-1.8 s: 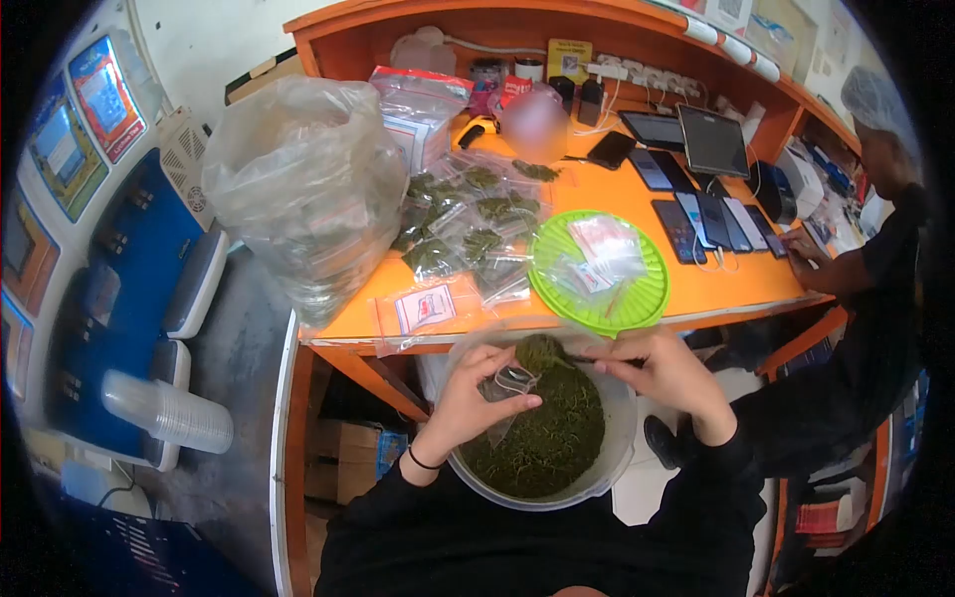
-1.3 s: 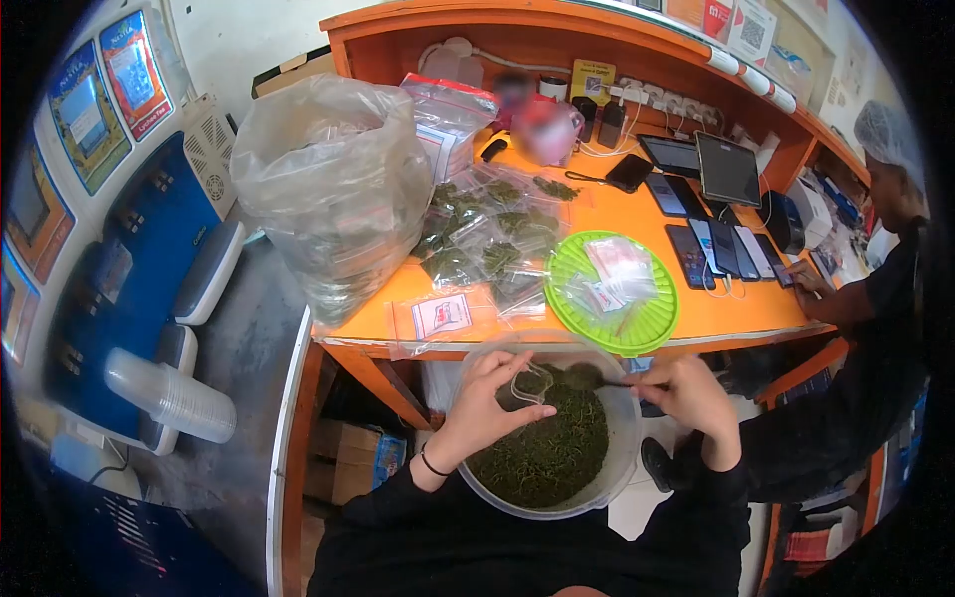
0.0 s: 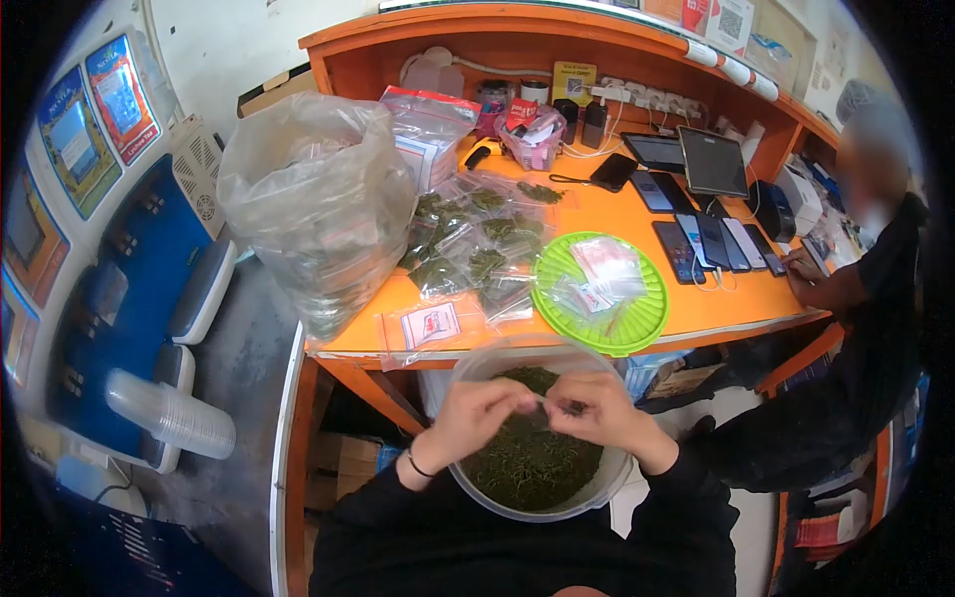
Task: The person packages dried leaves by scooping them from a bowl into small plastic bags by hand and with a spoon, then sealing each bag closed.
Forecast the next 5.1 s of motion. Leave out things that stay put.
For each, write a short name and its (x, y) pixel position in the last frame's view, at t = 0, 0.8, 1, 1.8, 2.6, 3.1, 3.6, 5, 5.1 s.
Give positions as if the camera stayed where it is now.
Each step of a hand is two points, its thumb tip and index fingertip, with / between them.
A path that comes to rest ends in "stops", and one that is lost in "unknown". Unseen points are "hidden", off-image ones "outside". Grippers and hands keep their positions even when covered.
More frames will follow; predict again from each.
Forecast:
black measuring spoon: hidden (600, 426) (600, 426) hidden hidden hidden (548, 424) (580, 381) (570, 373)
small clear zip bag: (537, 413) (511, 309) (509, 293) hidden hidden hidden hidden hidden hidden
small clear zip bag: hidden (600, 256) (594, 252) (546, 380) (553, 395) (526, 384) (479, 380) (499, 390) (502, 391)
left hand: (523, 397)/(528, 396) (524, 333)/(518, 300) (537, 338)/(527, 324) (540, 394)/(525, 402) (527, 393)/(525, 387) (526, 388)/(505, 325) (495, 383)/(482, 327) (530, 410)/(509, 353) (533, 413)/(512, 363)
right hand: (549, 412)/(554, 403) (608, 258)/(613, 257) (604, 257)/(607, 252) (571, 370)/(574, 363) (545, 428)/(522, 406) (556, 406)/(554, 395) (568, 440)/(563, 432) (609, 395)/(597, 381) (601, 389)/(586, 373)

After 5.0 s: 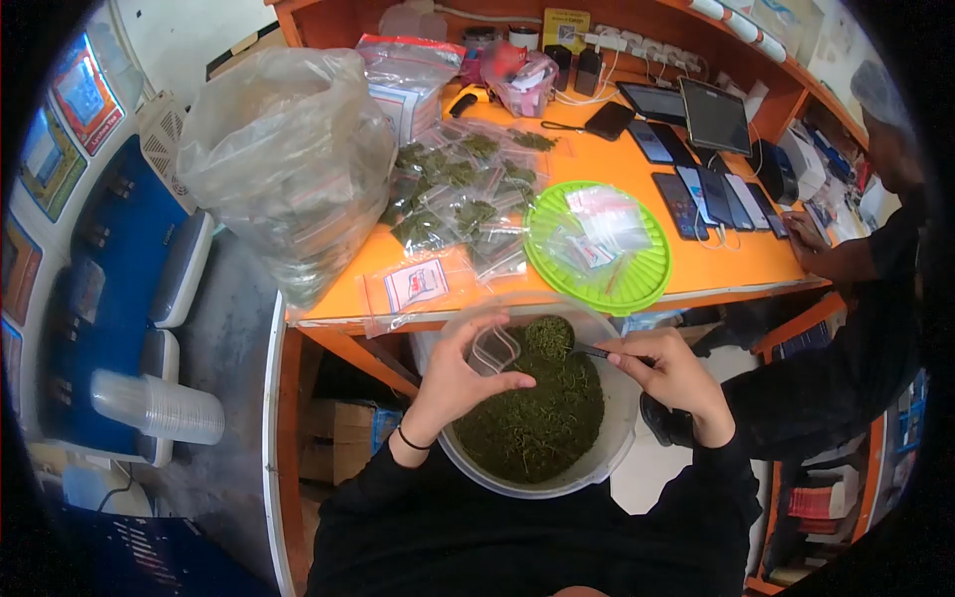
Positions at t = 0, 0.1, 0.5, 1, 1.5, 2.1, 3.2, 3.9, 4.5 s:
small clear zip bag: (492, 358) (495, 359) (495, 365) (505, 350) (530, 361) (533, 400) hidden hidden hidden
left hand: (527, 380)/(502, 317) (531, 384)/(506, 327) (533, 385)/(509, 329) (537, 371)/(499, 304) (508, 360)/(515, 346) (525, 378)/(530, 375) (529, 362)/(533, 355) (534, 361)/(522, 368) (541, 385)/(528, 383)
right hand: (614, 364)/(600, 348) (606, 358)/(589, 340) (608, 365)/(587, 339) (544, 360)/(541, 351) (553, 341)/(548, 342) (535, 383)/(541, 373) (545, 375)/(547, 360) (543, 361)/(556, 359) (535, 399)/(513, 369)

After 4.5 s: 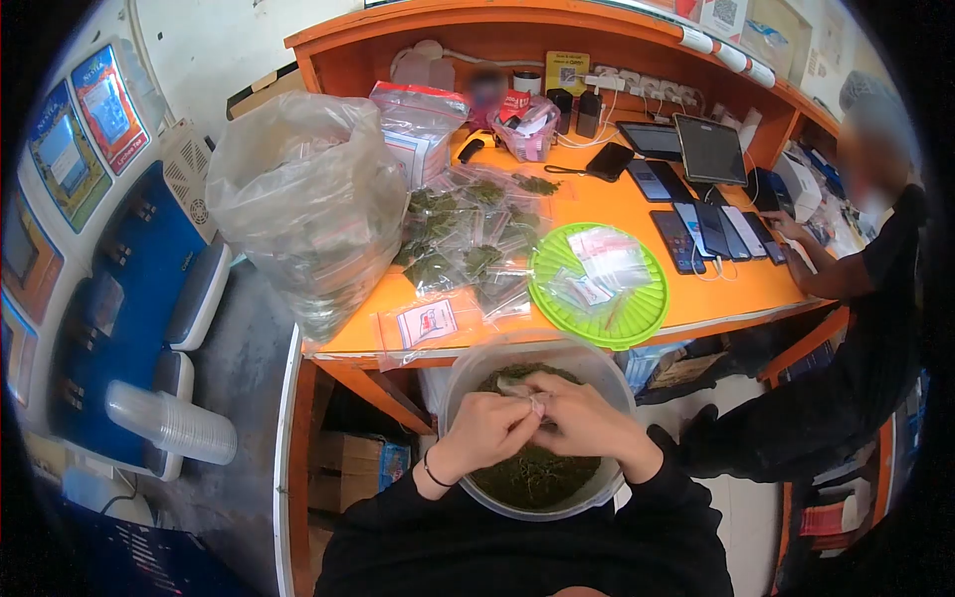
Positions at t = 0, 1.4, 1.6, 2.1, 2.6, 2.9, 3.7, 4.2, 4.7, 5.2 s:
black measuring spoon: hidden (602, 440) (583, 436) (548, 427) (557, 443) (578, 411) (590, 388) hidden hidden hidden
small clear zip bag: (522, 393) (535, 389) (507, 393) (471, 395) (468, 377) (472, 374) (504, 394) (511, 384) (526, 393) (537, 436)
left hand: (542, 412)/(530, 411) (534, 398)/(509, 333) (525, 408)/(506, 344) (502, 391)/(451, 328) (495, 381)/(428, 321) (498, 384)/(424, 325) (534, 413)/(470, 327) (517, 402)/(500, 343) (506, 388)/(514, 385) (529, 421)/(530, 417)
right hand: (537, 426)/(517, 399) (561, 413)/(567, 404) (525, 433)/(513, 390) (564, 440)/(561, 434) (569, 446)/(560, 436) (599, 418)/(590, 407) (615, 397)/(606, 378) (548, 363)/(542, 361) (540, 390)/(538, 388) (538, 423)/(538, 419)

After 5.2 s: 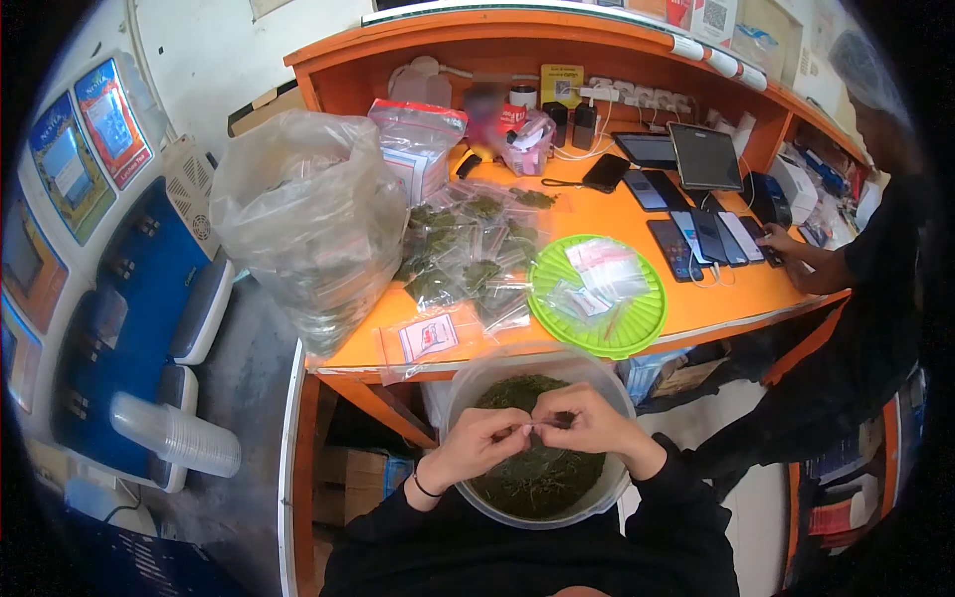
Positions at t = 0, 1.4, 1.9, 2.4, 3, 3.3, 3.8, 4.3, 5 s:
black measuring spoon: hidden (595, 429) hidden hidden hidden hidden hidden (567, 413) (534, 463)
small clear zip bag: hidden (548, 375) (518, 388) (534, 396) (544, 401) (543, 411) (536, 393) (494, 389) (485, 383)
left hand: (529, 430)/(530, 427) (542, 395)/(542, 395) (539, 404)/(531, 410) (529, 412)/(516, 431) (535, 399)/(526, 396) (525, 388)/(533, 390) (546, 400)/(514, 340) (516, 400)/(499, 351) (512, 383)/(480, 334)
right hand: (538, 432)/(538, 428) (593, 318)/(578, 311) (540, 409)/(537, 401) (553, 392)/(563, 390) (529, 426)/(511, 403) (538, 439)/(512, 412) (561, 404)/(567, 398) (582, 420)/(578, 412) (549, 466)/(541, 459)

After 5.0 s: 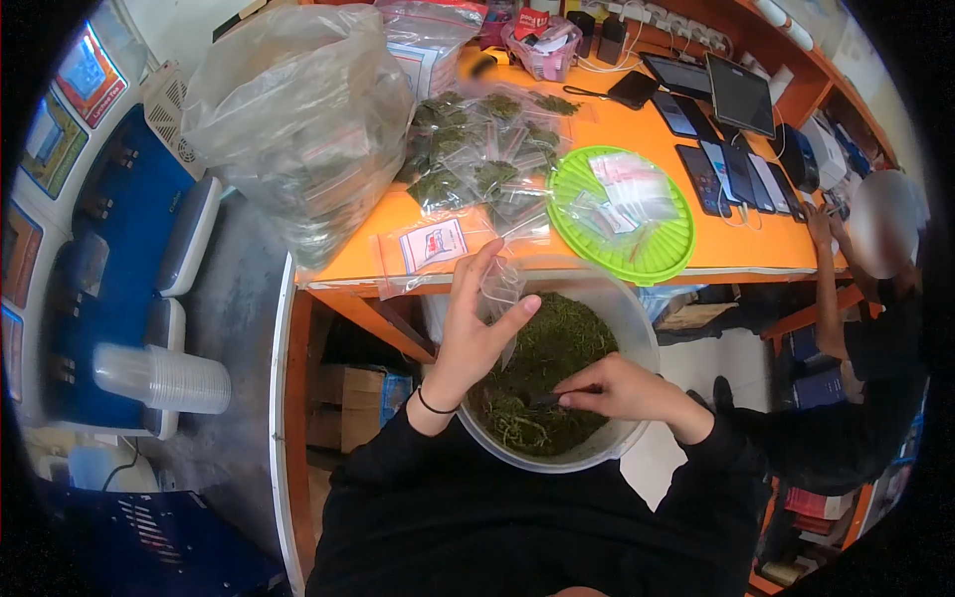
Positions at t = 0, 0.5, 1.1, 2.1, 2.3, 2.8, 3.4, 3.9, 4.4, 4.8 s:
black measuring spoon: (549, 398) (615, 342) (583, 311) (632, 371) (642, 385) stops
small clear zip bag: (501, 301) (504, 296) (537, 341) (551, 323) (564, 346) (551, 382) (553, 377) (546, 317) (551, 326) (555, 364)
left hand: (533, 304)/(497, 243) (542, 316)/(483, 236) (563, 358)/(513, 243) (543, 324)/(548, 295) (549, 335)/(558, 327) (558, 360)/(561, 357) (559, 349)/(543, 364) (533, 298)/(541, 300) (523, 301)/(533, 295) (540, 335)/(552, 331)
right hand: (566, 404)/(557, 394) (629, 351)/(620, 339) (620, 330)/(602, 307) (591, 328)/(587, 308) (606, 309)/(595, 284) (587, 365)/(582, 357) (598, 346)/(591, 335) (587, 328)/(594, 295) (579, 310)/(580, 308) (564, 345)/(569, 337)

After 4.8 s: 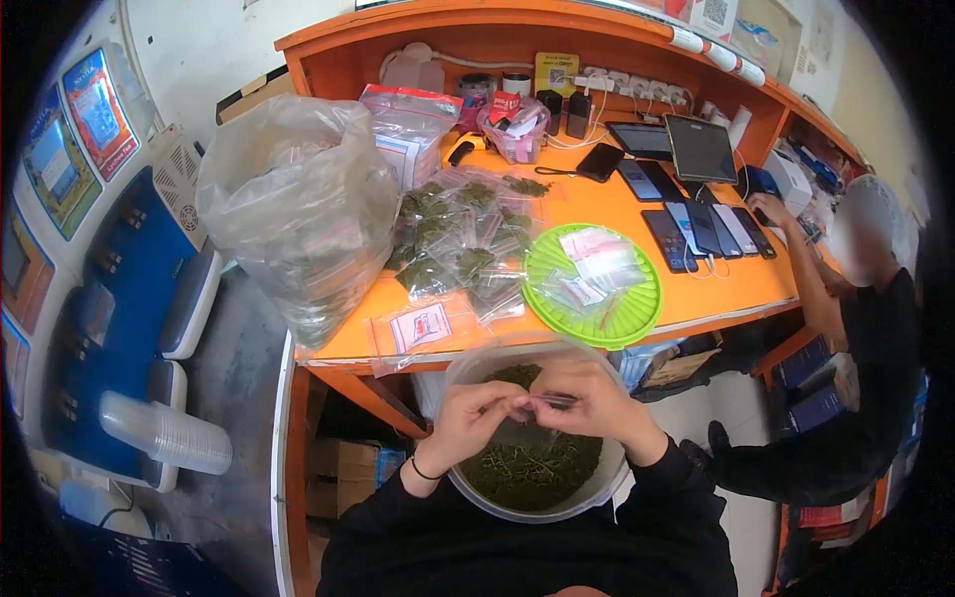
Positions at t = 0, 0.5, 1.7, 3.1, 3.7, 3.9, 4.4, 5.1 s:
black measuring spoon: (603, 432) (603, 432) hidden hidden hidden (559, 405) (545, 417) (547, 444)
small clear zip bag: (530, 424) (472, 218) hidden hidden hidden hidden hidden hidden
small clear zip bag: hidden (609, 266) (528, 373) (539, 388) (517, 390) (471, 387) (460, 384) (464, 379)
left hand: (516, 400)/(526, 397) (454, 226)/(450, 209) (542, 389)/(532, 399) (511, 365)/(515, 364) (527, 404)/(511, 346) (499, 394)/(471, 343) (477, 377)/(455, 340) (490, 383)/(446, 329)
right hand: (536, 407)/(540, 400) (622, 275)/(619, 274) (543, 415)/(544, 391) (534, 413)/(509, 391) (526, 428)/(520, 377) (564, 431)/(567, 405) (566, 426)/(555, 419) (567, 445)/(556, 439)

